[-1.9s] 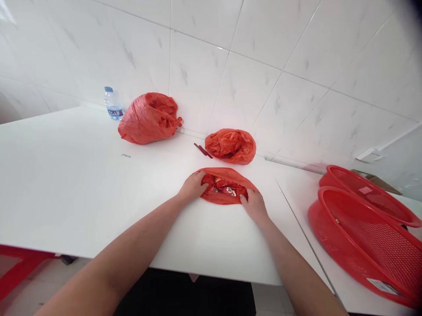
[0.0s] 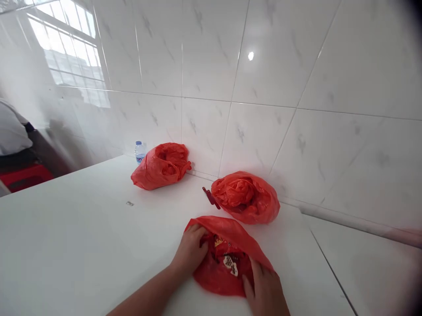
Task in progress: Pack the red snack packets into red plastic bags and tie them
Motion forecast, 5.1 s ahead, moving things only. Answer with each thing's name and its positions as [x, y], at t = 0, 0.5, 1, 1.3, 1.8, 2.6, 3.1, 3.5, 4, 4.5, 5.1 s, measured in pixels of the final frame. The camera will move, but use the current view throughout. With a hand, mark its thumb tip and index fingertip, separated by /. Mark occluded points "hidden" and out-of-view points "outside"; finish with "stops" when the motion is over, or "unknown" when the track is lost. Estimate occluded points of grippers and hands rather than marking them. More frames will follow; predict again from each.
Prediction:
red plastic bag with snack packets: [226, 255] [232, 250] [232, 257] [237, 261] [232, 257] [231, 257] [226, 257] [226, 261] [227, 260] [226, 259] [228, 262]
left hand: [203, 244]/[213, 239] [206, 249]/[213, 243] [206, 255]/[212, 251] [208, 255]/[215, 254] [207, 250]/[211, 250] [205, 243]/[208, 244] [201, 247]/[206, 246] [203, 248]/[207, 247] [204, 247]/[208, 246] [204, 247]/[208, 246] [205, 251]/[211, 250]

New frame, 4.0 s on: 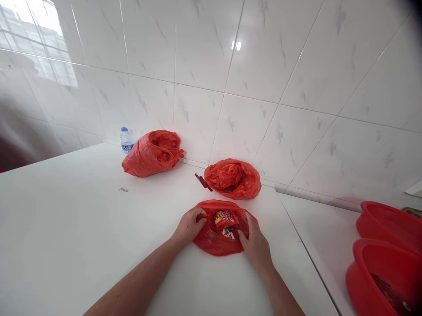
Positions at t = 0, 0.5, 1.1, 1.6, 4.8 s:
red plastic bag with snack packets: [222, 227] [221, 227] [223, 229] [226, 220] [228, 233]
left hand: [202, 220]/[206, 219] [202, 220]/[206, 219] [203, 223]/[208, 222] [203, 224]/[209, 223] [200, 228]/[207, 228]

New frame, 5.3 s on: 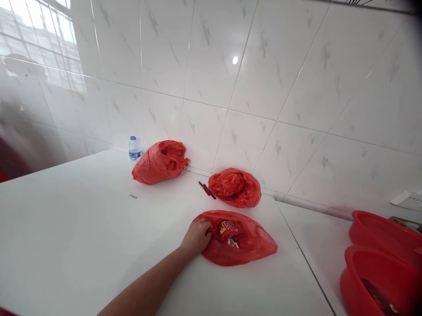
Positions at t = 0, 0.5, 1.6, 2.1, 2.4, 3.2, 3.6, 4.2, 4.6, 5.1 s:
red plastic bag with snack packets: [234, 238] [235, 238] [231, 231] [233, 238] [231, 237] [240, 215] [243, 213] [234, 245] [233, 241] [233, 239]
left hand: [208, 234]/[214, 233] [209, 234]/[215, 233] [206, 206]/[212, 204] [193, 244]/[195, 241] [203, 238]/[194, 243] [221, 167]/[218, 171] [234, 177]/[232, 181] [239, 212]/[244, 211] [230, 249]/[231, 226] [225, 239]/[226, 243]

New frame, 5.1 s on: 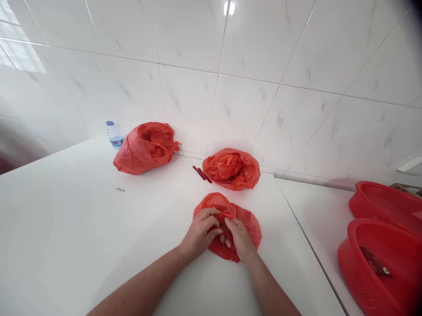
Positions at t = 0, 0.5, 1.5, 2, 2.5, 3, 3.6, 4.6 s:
red plastic bag with snack packets: [228, 227] [227, 227] [227, 227] [228, 227] [231, 221] [230, 222] [210, 221] [167, 205]
left hand: [219, 228]/[220, 232] [214, 226]/[217, 229] [218, 225]/[220, 228] [217, 227]/[219, 230] [202, 213]/[204, 217] [208, 218]/[208, 205] [213, 235]/[221, 209] [158, 199]/[166, 194]
right hand: [226, 216]/[221, 230] [223, 231]/[222, 229] [224, 228]/[223, 223] [230, 222]/[224, 222] [269, 212]/[271, 208] [250, 211]/[246, 212] [233, 215]/[228, 213] [241, 213]/[238, 212]

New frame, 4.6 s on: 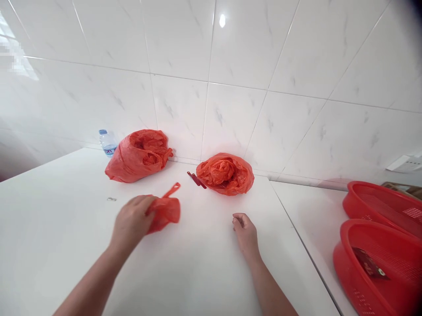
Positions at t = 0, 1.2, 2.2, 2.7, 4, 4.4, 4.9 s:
red plastic bag with snack packets: [160, 213] [99, 214] stops
empty red plastic bag: hidden hidden hidden [238, 224] [212, 213] [221, 224] [229, 230]
left hand: [149, 208]/[157, 202] [215, 184]/[225, 174] [236, 182]/[239, 179] [236, 178]/[238, 176] [198, 214]/[196, 221] [203, 222]/[205, 226] [195, 219]/[189, 205]
right hand: [235, 219]/[232, 218] [231, 196]/[236, 185] unknown

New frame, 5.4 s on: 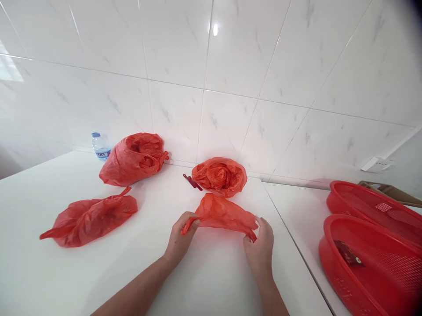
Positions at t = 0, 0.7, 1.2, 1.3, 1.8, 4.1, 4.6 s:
empty red plastic bag: [223, 216] [241, 221] [222, 214] [225, 219] [230, 228] [218, 226] [213, 228]
left hand: [198, 221]/[199, 224] [209, 233]/[213, 241] [209, 234]/[212, 240] [209, 233]/[213, 238] [198, 220]/[204, 223] [216, 257]/[224, 251] [186, 225]/[196, 219]
right hand: [251, 234]/[255, 218] [238, 232]/[235, 224] [239, 231]/[235, 228] [233, 237]/[229, 237] [222, 247]/[218, 249] [223, 235]/[222, 227] [227, 242]/[225, 249]

